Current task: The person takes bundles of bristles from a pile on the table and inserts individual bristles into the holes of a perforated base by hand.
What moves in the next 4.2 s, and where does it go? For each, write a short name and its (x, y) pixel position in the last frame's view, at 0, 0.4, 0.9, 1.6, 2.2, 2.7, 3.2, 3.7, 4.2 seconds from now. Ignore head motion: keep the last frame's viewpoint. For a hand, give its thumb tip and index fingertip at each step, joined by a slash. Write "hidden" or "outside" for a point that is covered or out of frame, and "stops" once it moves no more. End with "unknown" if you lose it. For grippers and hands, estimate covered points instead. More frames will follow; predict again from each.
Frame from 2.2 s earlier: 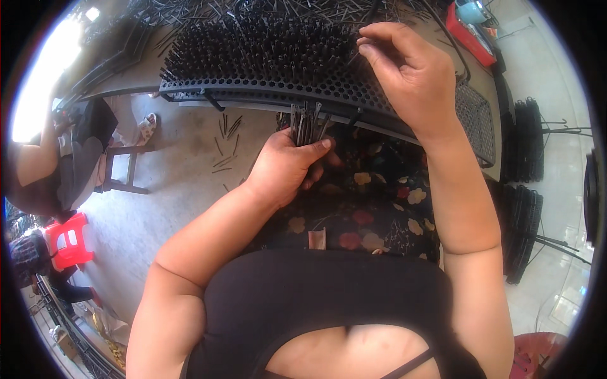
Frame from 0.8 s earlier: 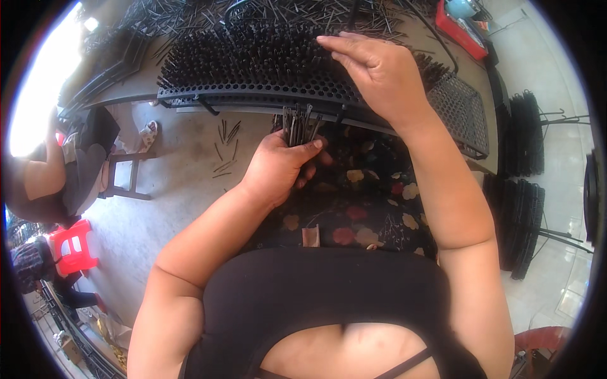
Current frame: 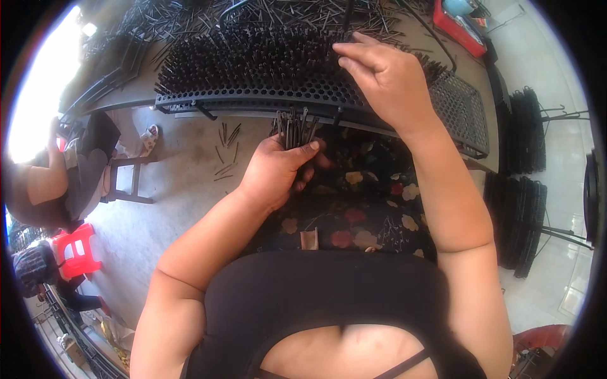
bundle of black bristles: (296, 131) (298, 136) (306, 133) (301, 135) (305, 138) (306, 141) (307, 145) (309, 142) hidden
pinch of black bristles: hidden (313, 131) (356, 66) hidden hidden hidden hidden hidden hidden
pinch of black bristles: hidden hidden hidden (322, 126) (379, 64) (352, 64) hidden hidden hidden
pinch of black bristles: hidden hidden hidden hidden hidden hidden (337, 125) (389, 75) (388, 70)
left hand: (316, 144)/(319, 145) (324, 144)/(330, 143) (323, 146)/(327, 150) (322, 140)/(331, 145) (323, 148)/(331, 154) unknown
right hand: (347, 59)/(340, 45) (327, 127)/(325, 111) (372, 51)/(382, 42) (337, 117)/(333, 108) (398, 59)/(401, 53) (365, 65)/(363, 55) (348, 111)/(342, 95) (410, 68)/(413, 57) (403, 62)/(402, 49)

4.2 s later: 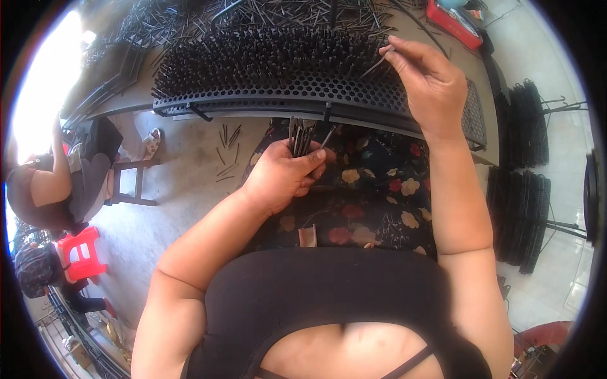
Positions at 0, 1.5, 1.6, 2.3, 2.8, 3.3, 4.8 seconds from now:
bundle of black bristles: hidden (309, 144) (309, 143) (325, 138) (334, 130) (343, 121) (330, 143)
right hand: (392, 56)/(390, 42) (415, 70)/(417, 63) (412, 70)/(415, 63) (395, 75)/(391, 64) (328, 174)/(316, 165) (366, 125)/(366, 100) (413, 63)/(413, 50)

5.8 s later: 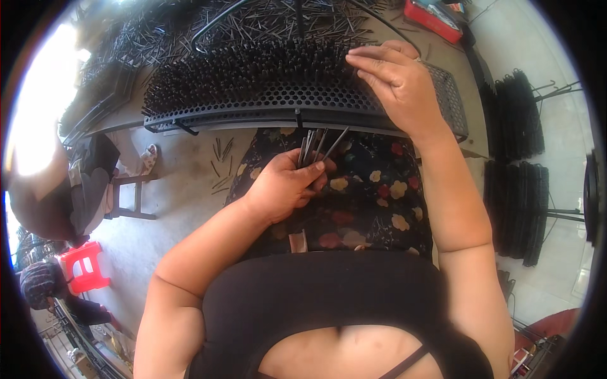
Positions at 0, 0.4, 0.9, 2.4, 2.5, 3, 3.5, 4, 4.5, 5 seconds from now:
bundle of black bristles: (312, 150) (303, 146) (316, 155) (320, 153) (319, 154) (317, 152) (312, 148) (305, 142) (281, 136) (270, 133)
pinch of black bristles: hidden (332, 135) (399, 82) (375, 74) (374, 74) (380, 80) (389, 82) hidden hidden hidden
pinch of black bristles: hidden hidden hidden hidden hidden hidden hidden (316, 137) (284, 70) hidden
left hand: (320, 164)/(330, 168) (317, 157)/(328, 161) (330, 170)/(335, 170) (325, 168)/(336, 169) (325, 168)/(336, 169) (321, 166)/(334, 168) (316, 159)/(328, 162) (307, 151)/(324, 148) (286, 147)/(303, 146) (274, 142)/(292, 141)
right hand: (365, 73)/(354, 61) (353, 112)/(350, 99) (418, 72)/(421, 62) (388, 69)/(382, 59) (388, 71)/(381, 60) (389, 78)/(383, 68) (400, 79)/(394, 65) (321, 137)/(320, 124) (294, 57)/(297, 45) (278, 107)/(275, 93)

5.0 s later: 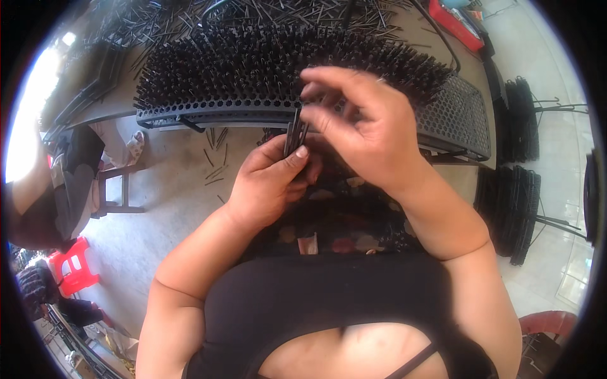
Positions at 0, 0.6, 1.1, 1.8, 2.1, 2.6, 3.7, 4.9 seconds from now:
bundle of black bristles: (295, 135) (307, 141) (308, 139) (374, 80) (367, 84) hidden hidden hidden
pinch of black bristles: (303, 129) (354, 70) (328, 75) hidden hidden hidden hidden hidden
left hand: (301, 148)/(319, 147) (317, 155)/(332, 154) (317, 154)/(335, 153) (335, 174)/(337, 165) (334, 174)/(335, 166) (367, 198)/(373, 171) (313, 294)/(329, 266) (223, 192)/(203, 127)
right hand: (315, 110)/(314, 94) (377, 65)/(384, 54) (342, 76)/(338, 64) (403, 75)/(404, 65) (398, 77)/(398, 66) (361, 75)/(359, 60) (361, 70)/(359, 52) (370, 278)/(355, 265)

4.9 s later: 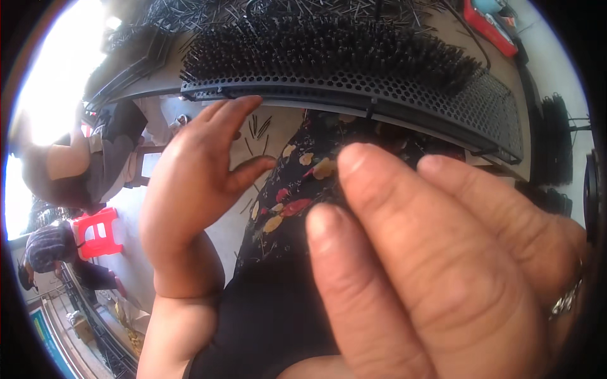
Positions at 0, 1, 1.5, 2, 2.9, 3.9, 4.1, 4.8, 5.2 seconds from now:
left hand: (259, 156)/(247, 92) (260, 161)/(255, 101) (281, 130)/(281, 59) (307, 172)/(312, 139) (155, 206)/(157, 195) (251, 187)/(246, 177) (231, 180)/(224, 171) (176, 24)/(161, 16) (311, 1)/outside
right hand: (395, 270)/(382, 251) (340, 250)/(332, 235) (456, 188)/(458, 176) (428, 285)/(435, 277) unknown

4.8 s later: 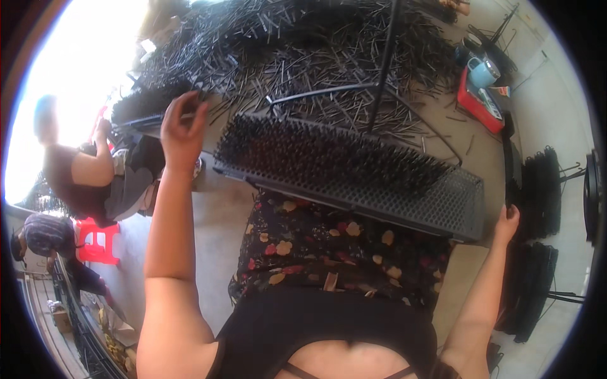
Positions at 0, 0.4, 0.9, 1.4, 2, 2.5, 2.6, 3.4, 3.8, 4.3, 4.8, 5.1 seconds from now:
thick bundle of black bristles: hidden hidden hidden hidden hidden (331, 85) (325, 86) (347, 85) (364, 91) (350, 47) (325, 55) (333, 51)
left hand: (210, 108)/(198, 94) (320, 91)/(325, 56) (344, 114)/(358, 79) (320, 80)/(296, 73) (315, 104)/(299, 81) (309, 103)/(310, 75) (307, 100)/(310, 74) (336, 104)/(342, 66) (340, 105)/(348, 78) (337, 67)/(350, 47) (304, 57)/(307, 52) (322, 57)/(332, 44)
right hand: (505, 205)/(513, 204) (487, 196)/(500, 193) (488, 198)/(503, 196) (487, 197)/(502, 196) (489, 196)/(506, 194) (488, 196)/(505, 194) (488, 196)/(503, 195) (487, 196)/(503, 196) (487, 196)/(504, 196) (487, 196)/(503, 196) (485, 199)/(501, 199) (486, 201)/(503, 201)

